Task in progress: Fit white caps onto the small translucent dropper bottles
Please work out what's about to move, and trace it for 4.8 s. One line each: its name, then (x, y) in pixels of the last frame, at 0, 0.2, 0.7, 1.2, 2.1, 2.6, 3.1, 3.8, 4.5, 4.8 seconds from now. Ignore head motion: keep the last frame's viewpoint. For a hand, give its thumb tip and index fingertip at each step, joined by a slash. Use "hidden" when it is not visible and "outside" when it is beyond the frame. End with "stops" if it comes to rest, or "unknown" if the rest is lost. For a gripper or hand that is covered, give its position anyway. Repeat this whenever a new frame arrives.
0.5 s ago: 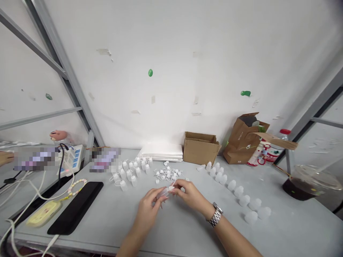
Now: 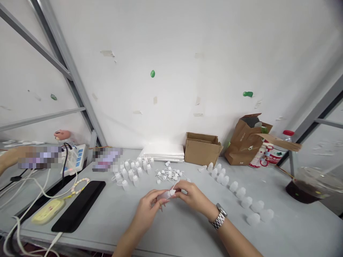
right hand: (175, 193)/(171, 193) (173, 192)/(175, 200) (173, 185)/(177, 199) (173, 186)/(175, 195) (171, 191)/(176, 198) (180, 173)/(177, 185) (176, 180)/(176, 188) (181, 174)/(180, 185) (178, 177)/(178, 188) (178, 178)/(178, 189)

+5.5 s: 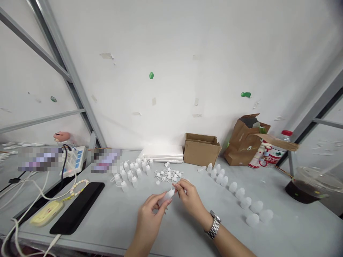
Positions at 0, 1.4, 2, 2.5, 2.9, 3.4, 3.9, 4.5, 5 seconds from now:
small translucent dropper bottle: (169, 196) (146, 180) stops
white tethered cap: (173, 191) (146, 175) stops
small translucent dropper bottle: (214, 173) (214, 173) (214, 173) (214, 173) (213, 172) (163, 208) (155, 202) (162, 202) (158, 196)
white tethered cap: hidden hidden hidden (181, 190) (181, 190) (181, 190) (182, 189) (169, 196) (164, 191)
left hand: (169, 200)/(168, 195) (145, 197)/(149, 191) (145, 196)/(148, 191) (160, 200)/(163, 196) (159, 201)/(163, 198) (170, 209)/(170, 200) (161, 200)/(160, 195) (163, 195)/(171, 196) (157, 190)/(163, 185)
right hand: (174, 183)/(175, 195) (143, 174)/(147, 178) (148, 177)/(151, 170) (216, 169)/(219, 170) (214, 168)/(215, 171) (165, 194)/(166, 200) (182, 190)/(182, 191) (173, 197)/(167, 199) (166, 201)/(165, 192)

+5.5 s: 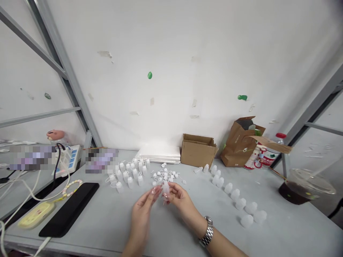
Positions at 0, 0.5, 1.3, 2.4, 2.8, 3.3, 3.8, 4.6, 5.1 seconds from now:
small translucent dropper bottle: (166, 188) (159, 201) (158, 205) (161, 198) (162, 197) (163, 198) (164, 199) (161, 198) (161, 198)
white tethered cap: (162, 186) (155, 191) (153, 196) (158, 190) stops
left hand: (155, 191)/(157, 187) (152, 190)/(153, 186) (149, 188)/(148, 182) (154, 191)/(155, 182) (156, 193)/(158, 187) (157, 192)/(162, 186) (158, 194)/(163, 185) (153, 196)/(161, 188) (156, 197)/(161, 189)
right hand: (164, 195)/(164, 187) (155, 209)/(156, 204) (154, 212)/(154, 206) (158, 203)/(158, 199) (161, 201)/(158, 198) (163, 202)/(163, 200) (163, 204)/(162, 202) (159, 203)/(161, 205) (163, 200)/(162, 207)

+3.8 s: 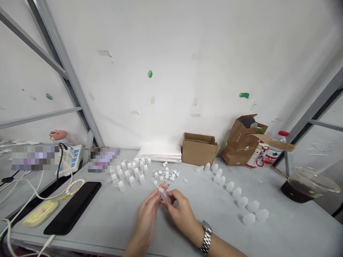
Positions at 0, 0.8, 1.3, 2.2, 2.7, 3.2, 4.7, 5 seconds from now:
small translucent dropper bottle: (166, 197) (163, 197) (163, 197) (166, 195) (163, 196) (155, 194) (163, 198) (160, 200)
white tethered cap: (161, 189) (160, 190) (160, 190) (160, 190) (158, 189) (151, 187) (164, 194) (163, 195)
left hand: (160, 192)/(164, 184) (155, 194)/(162, 187) (157, 195)/(163, 188) (164, 194)/(163, 188) (157, 191)/(162, 184) (153, 190)/(151, 181) (162, 198)/(151, 180) (160, 198)/(158, 184)
right hand: (165, 202)/(164, 200) (161, 202)/(162, 203) (164, 199)/(164, 205) (163, 201)/(166, 194) (161, 203)/(160, 197) (165, 191)/(163, 189) (166, 190)/(164, 187) (167, 192)/(163, 191)

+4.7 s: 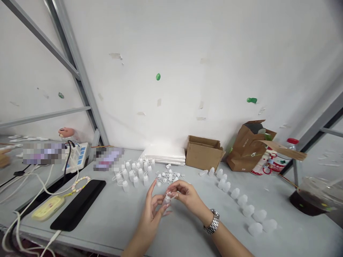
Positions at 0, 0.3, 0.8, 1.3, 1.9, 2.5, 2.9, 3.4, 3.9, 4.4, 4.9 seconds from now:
left hand: (166, 201)/(155, 181) (164, 200)/(162, 186) (162, 197)/(155, 183) (162, 199)/(156, 182) (162, 200)/(160, 185) (162, 201)/(157, 186) (166, 202)/(159, 185) (164, 201)/(158, 186) (162, 199)/(155, 184) stops
right hand: (170, 193)/(168, 190) (171, 195)/(167, 194) (168, 194)/(166, 191) (169, 193)/(167, 193) (170, 191)/(172, 199) (168, 193)/(169, 202) (172, 183)/(170, 186) (175, 180)/(176, 186) (174, 181)/(171, 189) stops

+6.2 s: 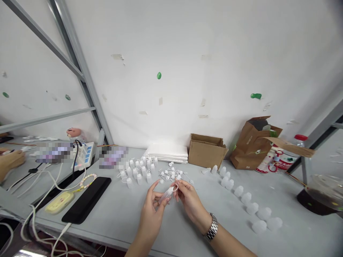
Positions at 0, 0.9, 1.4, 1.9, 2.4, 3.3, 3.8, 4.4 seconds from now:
small translucent dropper bottle: (167, 193) (170, 193) (167, 202) (116, 192) (122, 188) stops
white tethered cap: (171, 189) (173, 188) (169, 198) (117, 189) (121, 185) stops
small translucent dropper bottle: (214, 169) (214, 169) (214, 169) (214, 169) (214, 169) (213, 169) (181, 180) (181, 178)
left hand: (166, 196)/(158, 181) (169, 194)/(162, 181) (168, 205)/(170, 198) (123, 189)/(119, 184) (126, 190)/(121, 184) (176, 183)/(179, 177) (174, 181)/(175, 177) (172, 175)/(173, 176)
right hand: (177, 179)/(172, 187) (178, 179)/(173, 180) (171, 186)/(169, 188) (179, 177)/(178, 173) (181, 175)/(178, 173) (213, 166)/(211, 169) (181, 179)/(181, 179) (179, 181)/(179, 180)

